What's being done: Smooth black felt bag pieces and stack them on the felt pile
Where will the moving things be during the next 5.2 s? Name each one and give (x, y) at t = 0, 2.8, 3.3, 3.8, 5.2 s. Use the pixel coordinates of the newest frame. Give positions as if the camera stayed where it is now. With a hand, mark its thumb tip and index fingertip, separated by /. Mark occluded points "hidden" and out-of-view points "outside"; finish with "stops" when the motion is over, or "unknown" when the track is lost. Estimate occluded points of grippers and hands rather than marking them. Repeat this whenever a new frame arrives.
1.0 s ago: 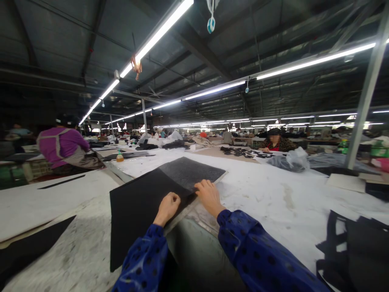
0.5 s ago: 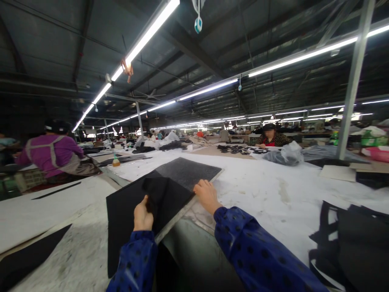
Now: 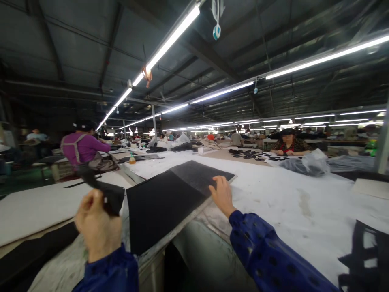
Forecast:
black felt bag piece: (105, 191) outside (263, 285) outside outside
left hand: (111, 193)/(109, 195) (215, 220)/(213, 216) (194, 197)/(187, 195) unknown
right hand: (210, 187)/(209, 182) (325, 236)/(325, 227) (325, 246)/(315, 236) (329, 251)/(311, 229) (325, 230)/(319, 231)

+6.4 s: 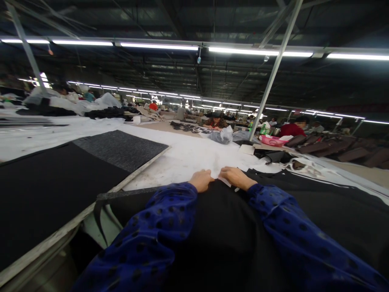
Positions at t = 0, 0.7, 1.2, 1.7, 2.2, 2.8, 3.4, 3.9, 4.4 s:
black felt bag piece: (216, 239) (212, 239) (201, 239) (194, 238) (184, 238) (175, 238) (188, 228) (229, 205) (223, 228)
left hand: (208, 182)/(214, 183) (203, 182)/(209, 182) (184, 185)/(189, 190) (171, 188)/(176, 192) (151, 192)/(159, 196) (136, 193)/(146, 195) (125, 194)/(136, 191) (162, 180)/(167, 182) (178, 190)/(184, 191)
right hand: (221, 175)/(219, 178) (220, 179)/(213, 182) (223, 182)/(208, 183) (216, 185)/(203, 187) (205, 188)/(184, 188) (188, 189)/(167, 191) (214, 188)/(213, 181) (250, 157)/(246, 160) unknown

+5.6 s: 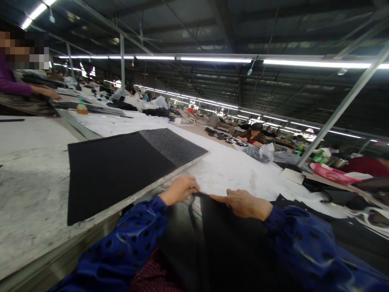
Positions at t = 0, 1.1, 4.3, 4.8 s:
black felt bag piece: (240, 251) (210, 244) hidden hidden
black felt bag piece: (112, 172) (112, 172) (84, 178) (56, 157)
left hand: (198, 189)/(200, 193) (190, 187)/(193, 191) (138, 177)/(143, 178) unknown
right hand: (231, 203)/(212, 196) (219, 198)/(198, 193) (193, 174)/(178, 168) (162, 178)/(154, 172)

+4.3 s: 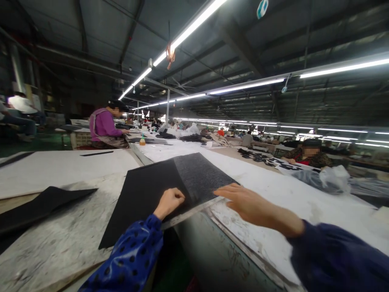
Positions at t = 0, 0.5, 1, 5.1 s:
black felt bag piece: (146, 196) (136, 180) (124, 158) (283, 257)
right hand: (231, 202)/(216, 194) (201, 202)/(193, 196) (189, 188)/(187, 180) (344, 225)/(349, 231)

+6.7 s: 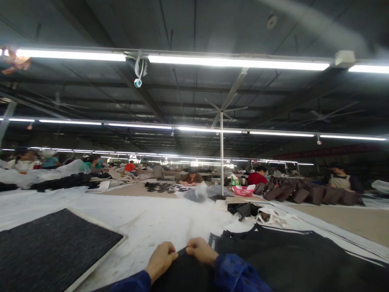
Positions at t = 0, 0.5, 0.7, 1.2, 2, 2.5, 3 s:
black felt bag piece: (182, 277) (182, 266) (183, 262) (182, 261) (177, 269) (177, 268) (171, 273)
left hand: (174, 255)/(174, 254) (173, 256)/(176, 256) (172, 255)/(175, 255) (170, 254)/(174, 253) (170, 250)/(173, 251) (173, 248)/(172, 247) (169, 236)/(169, 232)
right hand: (189, 252)/(187, 253) (189, 251)/(189, 254) (188, 250)/(190, 253) (187, 252)/(187, 251) (195, 268)/(186, 254) (196, 274)/(190, 266) (197, 273)/(192, 267)

